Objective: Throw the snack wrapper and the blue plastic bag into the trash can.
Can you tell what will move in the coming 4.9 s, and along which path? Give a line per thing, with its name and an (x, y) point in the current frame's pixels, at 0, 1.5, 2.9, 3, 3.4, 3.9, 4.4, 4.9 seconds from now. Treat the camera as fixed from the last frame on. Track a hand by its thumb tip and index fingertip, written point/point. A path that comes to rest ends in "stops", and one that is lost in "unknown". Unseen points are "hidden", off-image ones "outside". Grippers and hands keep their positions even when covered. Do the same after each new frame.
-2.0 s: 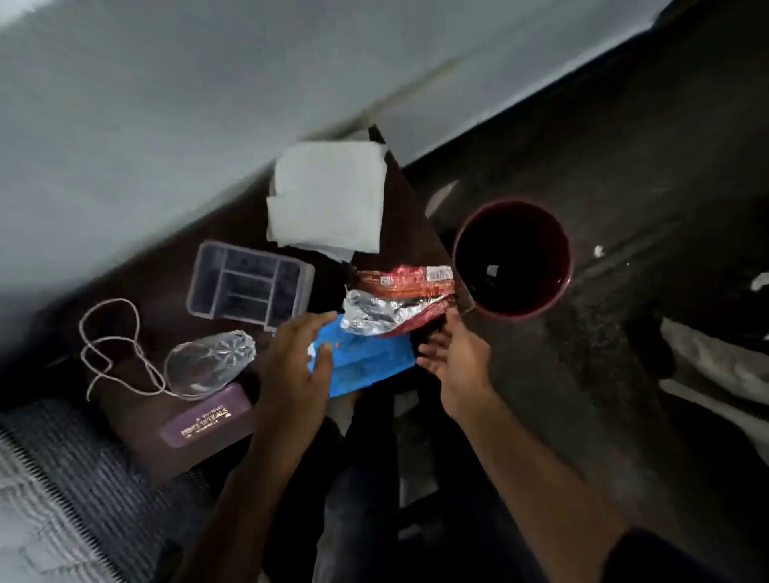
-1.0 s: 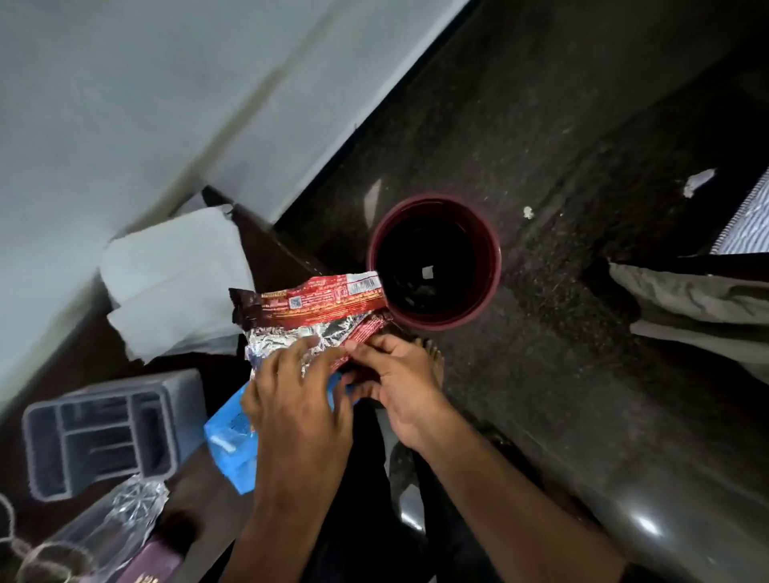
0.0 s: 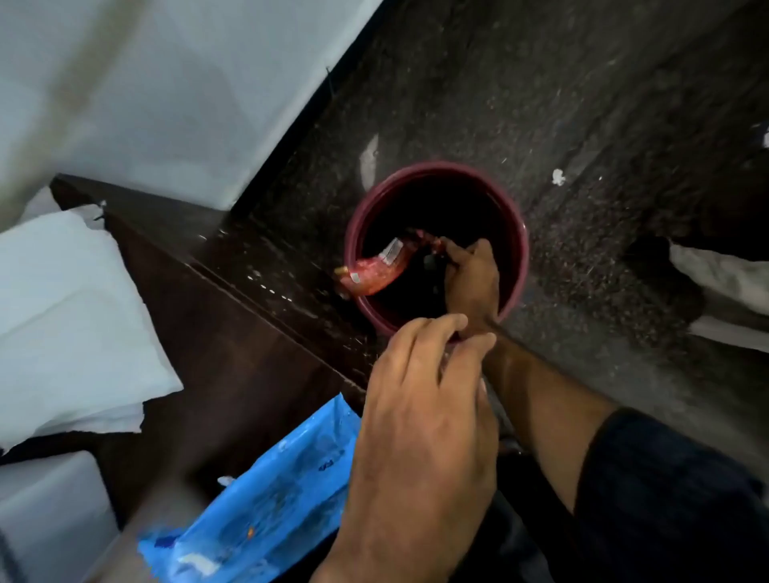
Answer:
red and silver snack wrapper: (382, 267) (448, 263) stops
blue plastic bag: (264, 505) (243, 522) (447, 275) (444, 266) (418, 257) (418, 264) (361, 312) (361, 312)
left hand: (478, 387)/(487, 337) outside/(124, 543) (449, 383)/(418, 317) (444, 378)/(434, 319) (460, 337)/(428, 264) (441, 364)/(413, 289) (258, 482)/(237, 395) outside
right hand: (441, 251)/(447, 262) (266, 537)/(346, 400) (482, 270)/(481, 264) (475, 254)/(473, 252) (441, 257)/(444, 255) (448, 275)/(449, 259) (364, 274)/(342, 255) outside

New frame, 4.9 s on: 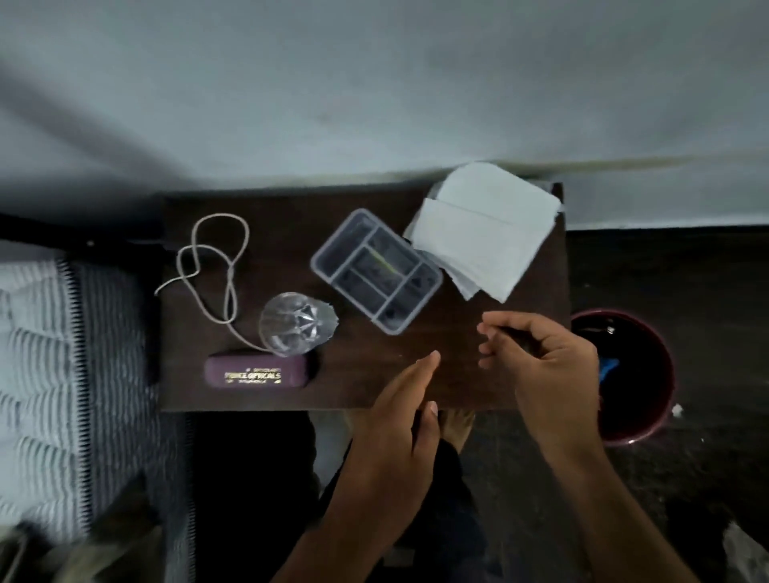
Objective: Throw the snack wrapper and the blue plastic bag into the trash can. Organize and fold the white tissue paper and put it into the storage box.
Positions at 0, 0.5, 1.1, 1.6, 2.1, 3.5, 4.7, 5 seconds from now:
gray compartment storage box: (376, 270) (376, 270) (339, 221) (349, 214) stops
stack of white tissue paper: (487, 231) (487, 231) (487, 231) (487, 231) (487, 231) (429, 306) (427, 317) (424, 325)
left hand: (433, 399)/(440, 348) (312, 245)/(326, 203) (275, 206)/(272, 209) (290, 221)/(295, 217) (295, 223)/(299, 223) (407, 332)/(401, 322) (390, 368)/(351, 325) (401, 370)/(358, 320)
right hand: (492, 333)/(488, 320) (416, 301)/(432, 293) (392, 218)/(390, 204) (401, 204)/(395, 196) (396, 199)/(397, 195) (462, 325)/(471, 315) (401, 334)/(404, 331) (467, 314)/(468, 310)

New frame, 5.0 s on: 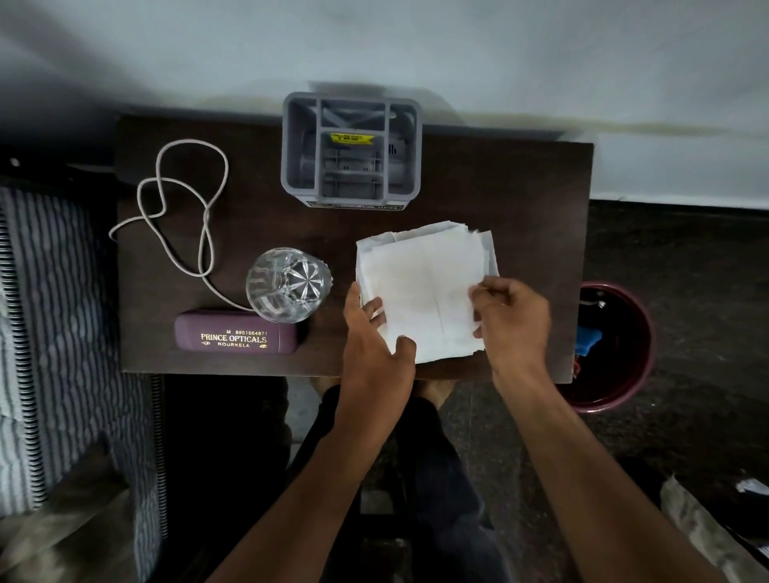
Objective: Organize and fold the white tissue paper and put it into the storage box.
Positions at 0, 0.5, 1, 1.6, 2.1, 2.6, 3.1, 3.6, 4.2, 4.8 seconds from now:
stack of white tissue paper: (424, 291) (422, 290) (429, 282) (422, 290) (423, 296) (419, 291) (423, 282) (416, 283) (419, 282) (445, 280)
left hand: (399, 340)/(353, 282) (384, 314)/(354, 272) (386, 322)/(365, 283) (409, 314)/(374, 285) (399, 319)/(361, 286) (410, 331)/(352, 293) (403, 304)/(350, 269) (437, 348)/(405, 338) (395, 309)/(357, 276) (419, 273)/(391, 220)
right hand: (473, 283)/(475, 278) (468, 286)/(478, 266) (407, 308)/(409, 311) (472, 295)/(467, 296) (499, 298)/(489, 288) (464, 291)/(485, 273) (469, 288)/(474, 274) (445, 255)/(454, 222) (479, 264)/(485, 242) (453, 340)/(456, 349)

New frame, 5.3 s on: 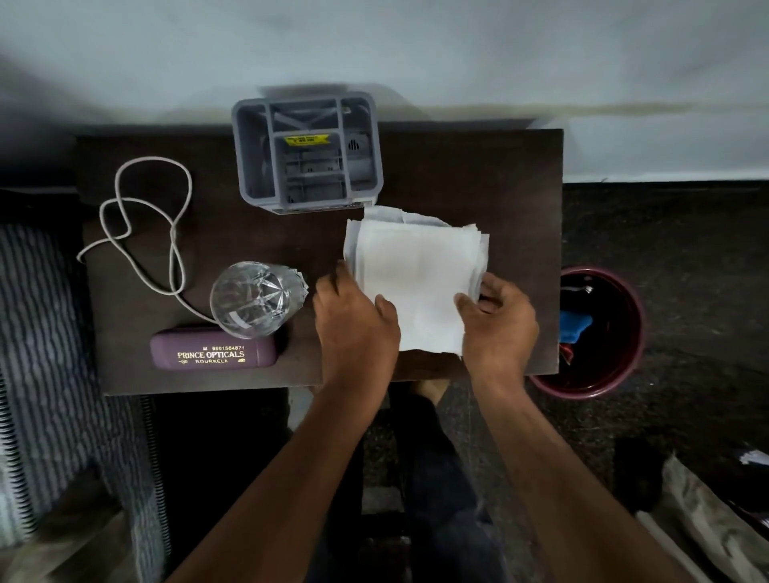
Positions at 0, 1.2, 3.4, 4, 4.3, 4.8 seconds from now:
stack of white tissue paper: (416, 281) (395, 277) (436, 204) (431, 50) (411, 60) (397, 89)
left hand: (378, 296)/(340, 260) (398, 282)/(396, 279) (387, 247)/(379, 217) (333, 136)/(345, 85) (328, 45)/(359, 73) (288, 43)/(331, 78)
right hand: (457, 293)/(486, 274) (409, 327)/(403, 299) (395, 267)/(407, 236) (382, 120)/(399, 121) (362, 135)/(373, 146) (343, 132)/(383, 131)

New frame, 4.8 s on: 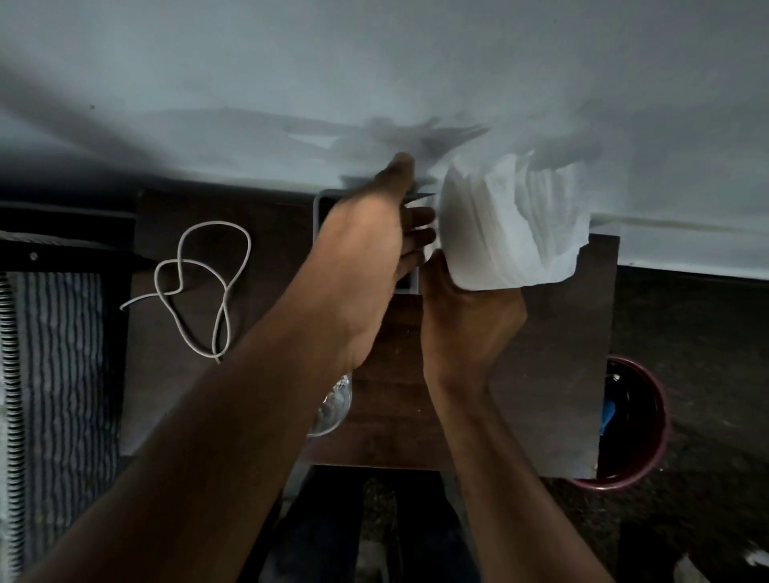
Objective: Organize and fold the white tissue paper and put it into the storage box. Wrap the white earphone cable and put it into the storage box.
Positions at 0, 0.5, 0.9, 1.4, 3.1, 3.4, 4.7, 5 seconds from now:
stack of white tissue paper: (511, 224) (487, 228) (479, 227) (468, 235) (456, 214) stops
white cable: (198, 285) (198, 285) (198, 285) (198, 285) (198, 285) (201, 313) (544, 338) (507, 352)
left hand: (409, 167)/(435, 193) (425, 143)/(447, 172) (461, 169)/(485, 210) (463, 165)/(444, 188) (99, 372)/(118, 341) (101, 389)/(123, 379) (477, 433)/(515, 414) (479, 395)/(497, 377)
right hand: (437, 243)/(466, 234) (434, 260)/(454, 251) (440, 264)/(454, 271) (443, 278)/(452, 288) (190, 313)/(178, 298) (164, 283)/(137, 249) (614, 312)/(621, 274) (611, 349)/(585, 264)

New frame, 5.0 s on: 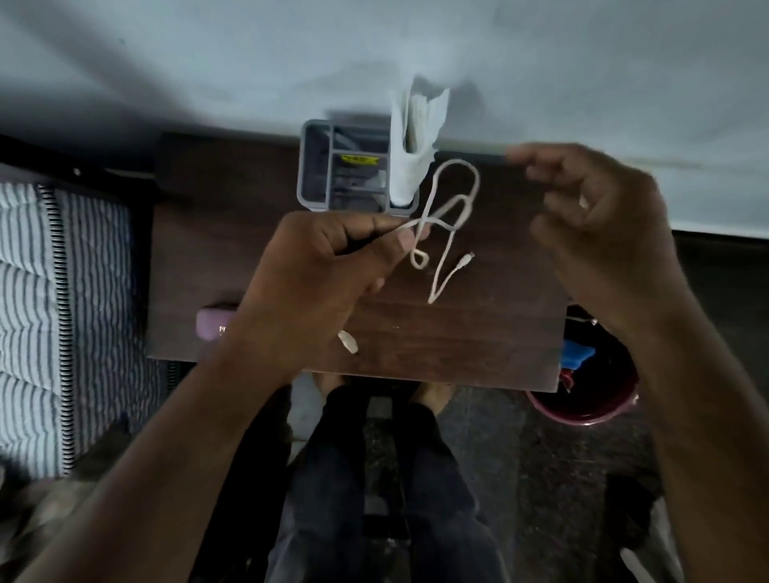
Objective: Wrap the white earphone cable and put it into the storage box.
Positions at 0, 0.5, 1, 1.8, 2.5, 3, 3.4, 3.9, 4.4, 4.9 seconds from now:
white cable: (442, 226) (445, 244) (398, 192) (350, 233) (341, 248) (355, 195) (323, 201) (349, 225) (309, 226) (351, 245)
left hand: (405, 234)/(422, 226) (394, 197)/(411, 209) (345, 212)/(407, 188) (341, 171)/(368, 193) (236, 112)/(250, 124) (321, 121)/(347, 210) (268, 123)/(294, 150) (336, 162)/(355, 224) (270, 178)/(294, 161) (319, 170)/(347, 261)
right hand: (526, 223)/(503, 151) (453, 215)/(454, 174) (413, 170)/(406, 170) (327, 261)/(337, 255) (338, 294)/(343, 298) (359, 193)/(367, 137) (343, 262)/(352, 305) (322, 211)/(338, 193) (347, 289)/(326, 284) (328, 203)/(349, 204)

